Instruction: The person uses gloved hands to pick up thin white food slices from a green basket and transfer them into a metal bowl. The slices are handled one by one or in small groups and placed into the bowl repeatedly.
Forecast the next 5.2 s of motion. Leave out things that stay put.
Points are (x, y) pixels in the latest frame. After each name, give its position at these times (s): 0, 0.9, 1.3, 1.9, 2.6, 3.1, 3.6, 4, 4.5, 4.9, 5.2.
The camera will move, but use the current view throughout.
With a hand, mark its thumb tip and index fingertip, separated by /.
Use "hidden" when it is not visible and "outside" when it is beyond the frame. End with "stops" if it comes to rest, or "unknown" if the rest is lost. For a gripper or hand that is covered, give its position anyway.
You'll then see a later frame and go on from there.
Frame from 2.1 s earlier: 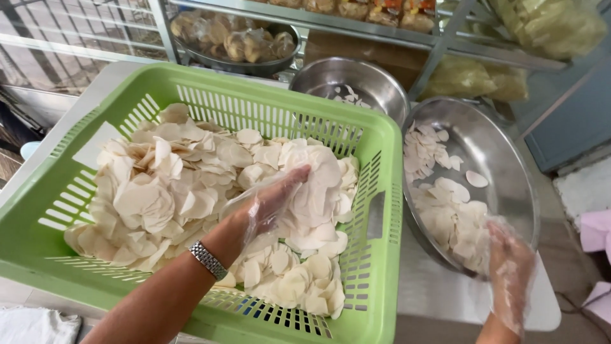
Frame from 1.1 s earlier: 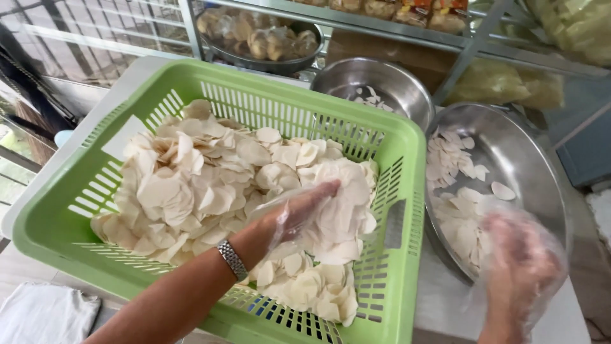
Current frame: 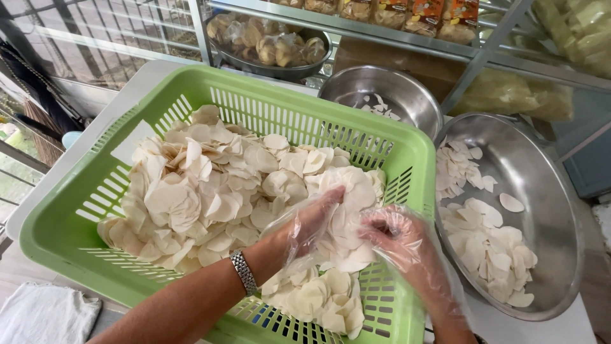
handful of thin white slices: (347, 218) (350, 221) (343, 211) (343, 211) (341, 218) (345, 218) (351, 227) (344, 238) (345, 241) (348, 238) (348, 233)
small white slice fragment: hidden (397, 191) (413, 90) hidden hidden hidden hidden hidden hidden hidden hidden
thin white slice: hidden hidden hidden hidden hidden hidden hidden hidden (362, 214) (387, 208) (424, 210)
left hand: (341, 185)/(340, 190) (344, 178)/(334, 192) (327, 176)/(331, 184) (332, 176)/(336, 184) (334, 181)/(338, 185) (337, 183)/(338, 189) (348, 191)/(345, 200) (348, 198)/(348, 203) (351, 199)/(352, 206) stops
right hand: (360, 235)/(363, 225) (413, 199)/(415, 192) (425, 102)/(425, 99) (361, 234)/(360, 206) (373, 221)/(362, 205) (405, 199)/(398, 182) (528, 253)/(544, 244) (368, 236)/(369, 213) (381, 225)/(375, 211) (414, 208)/(412, 200) (443, 211)/(443, 194)

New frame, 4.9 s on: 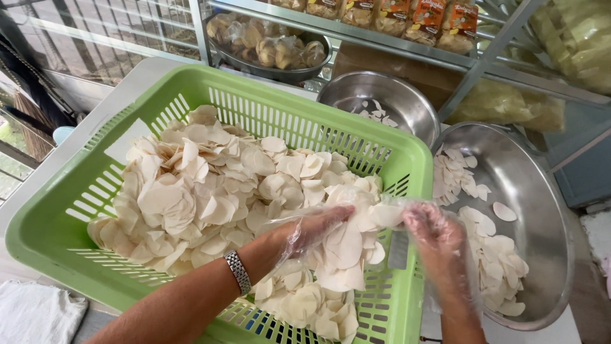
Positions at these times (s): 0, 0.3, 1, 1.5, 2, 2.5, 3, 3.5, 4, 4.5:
handful of thin white slices: (347, 245) (347, 239) (354, 255) (348, 244) (355, 234) (354, 233) (351, 237) (346, 237) (344, 237) (342, 207)
thin white slice: (385, 215) (422, 219) hidden hidden hidden hidden hidden hidden hidden hidden
thin white slice: hidden hidden (380, 219) (379, 219) (471, 225) hidden hidden hidden hidden hidden
left hand: (351, 206)/(350, 212) (350, 205)/(350, 213) (368, 232)/(352, 247) (357, 210)/(339, 216) (359, 200)/(362, 217) (340, 183)/(354, 201) (338, 183)/(362, 207) (334, 182)/(361, 206) (332, 178)/(353, 199) (312, 168)/(352, 190)
right hand: (412, 216)/(410, 207) (441, 220)/(441, 203) (390, 205)/(384, 195) (392, 208)/(385, 197) (489, 225)/(484, 209) (503, 215)/(492, 201) (361, 217)/(364, 199) (359, 219)/(363, 197) (363, 214)/(358, 204) (430, 105)/(427, 102)

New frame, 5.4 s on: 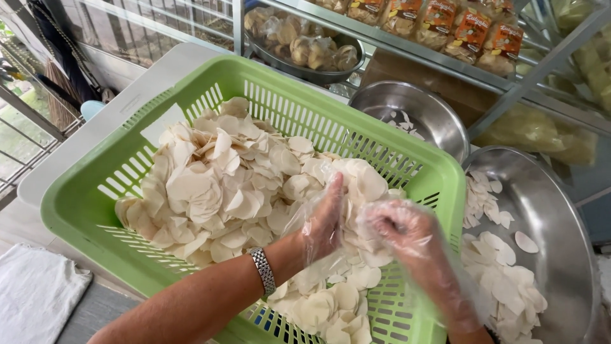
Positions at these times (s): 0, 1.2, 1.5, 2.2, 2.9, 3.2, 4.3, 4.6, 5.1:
handful of thin white slices: (361, 203) (362, 198) (369, 207) (374, 223) (366, 248) (373, 246) (372, 247) (373, 247) (374, 242)
thin white slice: hidden hidden (393, 213) (534, 270) hidden hidden hidden hidden hidden
thin white slice: hidden hidden hidden hidden hidden hidden hidden (403, 202) (529, 252)
left hand: (338, 169)/(350, 186) (341, 172)/(370, 186) (341, 172)/(383, 195) (353, 177)/(390, 203) (367, 193)/(383, 218) (372, 191)/(377, 216) (374, 198)/(395, 217) (375, 198)/(389, 216) (374, 196)/(382, 206)
right hand: (373, 218)/(371, 217) (366, 234)/(378, 210) (399, 223)/(401, 210) (547, 266)/(544, 270) (392, 240)/(397, 207) (435, 212)/(434, 206) (403, 242)/(405, 213) (426, 224)/(421, 222) (546, 256)/(545, 250)

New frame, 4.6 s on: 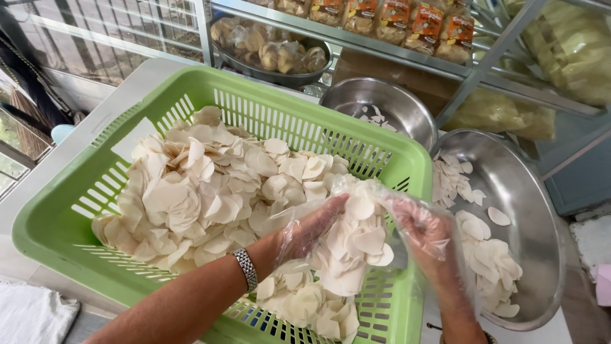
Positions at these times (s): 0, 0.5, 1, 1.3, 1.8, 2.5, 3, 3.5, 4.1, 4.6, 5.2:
thin white slice: (375, 194) (496, 227) hidden hidden hidden hidden hidden hidden hidden hidden hidden
thin white slice: hidden hidden hidden hidden hidden hidden hidden (364, 207) (356, 204) (506, 225) hidden
left hand: (346, 193)/(364, 209) (345, 190)/(357, 200) (345, 194)/(351, 201) (352, 186)/(352, 202) (368, 199)/(358, 210) (358, 192)/(371, 206) (346, 197)/(351, 207) (347, 198)/(362, 211) (340, 195)/(351, 205) (358, 204)/(367, 219) (353, 218)/(361, 230)
right hand: (398, 212)/(394, 211) (510, 229)/(510, 224) (386, 219)/(389, 211) (369, 209)/(374, 209) (373, 209)/(377, 204) (362, 223)/(365, 197) (370, 203)/(369, 206) (446, 118)/(434, 120) (372, 185)/(369, 180) (513, 229)/(516, 220) (377, 260)/(366, 230)

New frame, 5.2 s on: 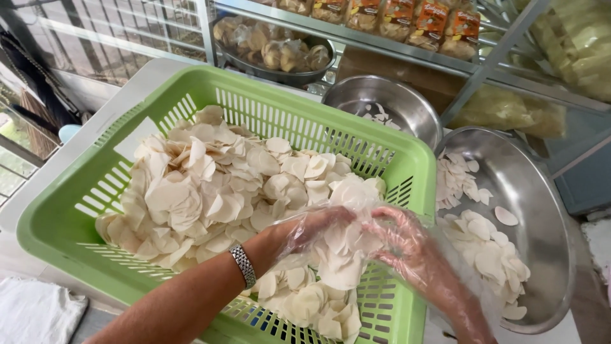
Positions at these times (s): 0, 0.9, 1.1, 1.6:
handful of thin white slices: (346, 241) (348, 228) stops
left hand: (352, 211)/(360, 224) (352, 199)/(356, 201) (347, 194)/(353, 204) (347, 191)/(360, 206)
right hand: (376, 253)/(365, 223) (506, 249)/(511, 246) (482, 250)/(492, 237) (369, 232)/(367, 213)

